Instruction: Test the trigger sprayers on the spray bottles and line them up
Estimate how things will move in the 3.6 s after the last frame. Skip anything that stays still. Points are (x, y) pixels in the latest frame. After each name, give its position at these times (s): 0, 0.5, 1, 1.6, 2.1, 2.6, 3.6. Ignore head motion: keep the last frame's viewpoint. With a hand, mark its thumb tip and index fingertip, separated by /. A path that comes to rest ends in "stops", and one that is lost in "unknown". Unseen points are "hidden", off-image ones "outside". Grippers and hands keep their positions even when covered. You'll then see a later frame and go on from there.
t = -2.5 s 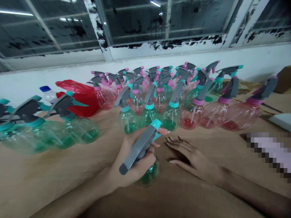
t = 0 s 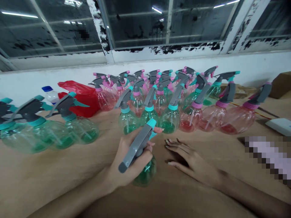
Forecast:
left hand: (148, 151)/(161, 131) (149, 149)/(159, 130) (147, 151)/(159, 144) (150, 147)/(161, 133) stops

